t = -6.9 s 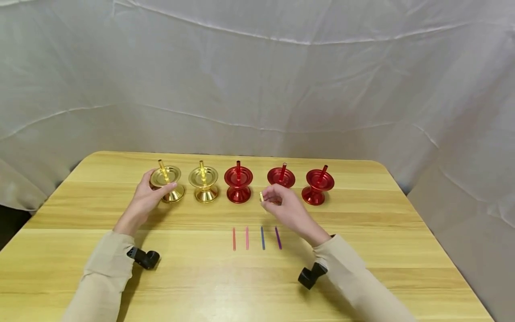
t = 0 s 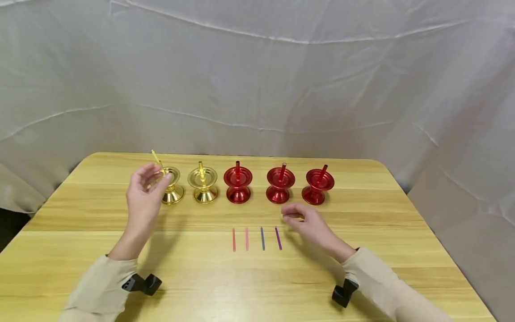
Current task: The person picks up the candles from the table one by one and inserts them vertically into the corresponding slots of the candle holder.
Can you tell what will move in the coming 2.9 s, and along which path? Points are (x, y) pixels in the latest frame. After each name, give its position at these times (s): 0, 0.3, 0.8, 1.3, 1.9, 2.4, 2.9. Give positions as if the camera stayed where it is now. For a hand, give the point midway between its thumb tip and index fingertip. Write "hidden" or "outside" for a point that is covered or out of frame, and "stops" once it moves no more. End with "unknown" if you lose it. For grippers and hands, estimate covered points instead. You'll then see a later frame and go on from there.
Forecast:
purple candle: (278, 238) (278, 238) (278, 238) (278, 238) (279, 232) (276, 221) (259, 192)
left hand: (164, 169) (189, 175) (200, 173) (201, 177) stops
right hand: (284, 215) (281, 223) (283, 229) (279, 235) (276, 235) (274, 222) (256, 188)

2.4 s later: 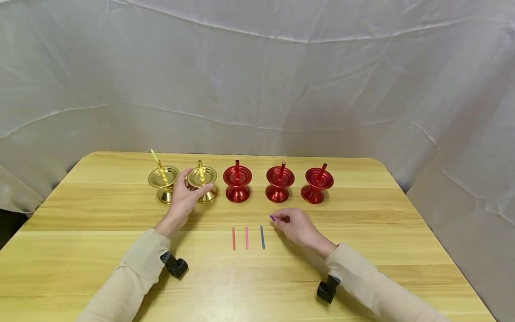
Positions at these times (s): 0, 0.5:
purple candle: (275, 220) (258, 191)
right hand: (274, 221) (256, 187)

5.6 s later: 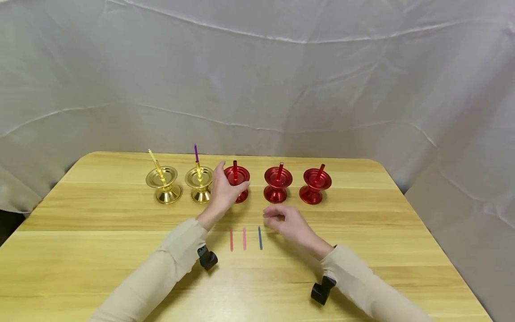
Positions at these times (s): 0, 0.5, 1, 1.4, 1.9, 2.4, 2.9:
blue candle: (260, 238) (260, 238) (259, 236) (257, 233) (266, 215) (261, 180) (245, 155)
right hand: (266, 218) (263, 232) (257, 239) (263, 235) (264, 211) (260, 177) (245, 151)

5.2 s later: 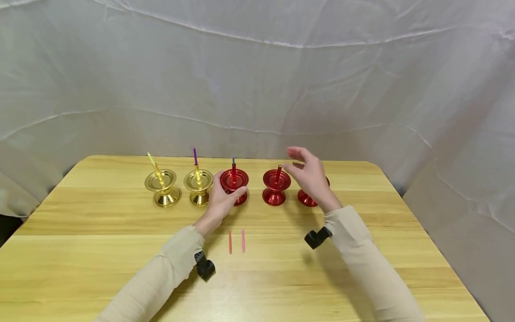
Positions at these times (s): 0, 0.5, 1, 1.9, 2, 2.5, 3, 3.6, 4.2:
red candle: (230, 241) (230, 241) (230, 241) (230, 241) (230, 241) (230, 241) (230, 241) (231, 235) (236, 206)
left hand: (237, 179) (236, 179) (236, 179) (236, 187) (232, 192) (227, 227) (232, 237) (231, 234) (239, 207)
right hand: (287, 156) (280, 176) stops

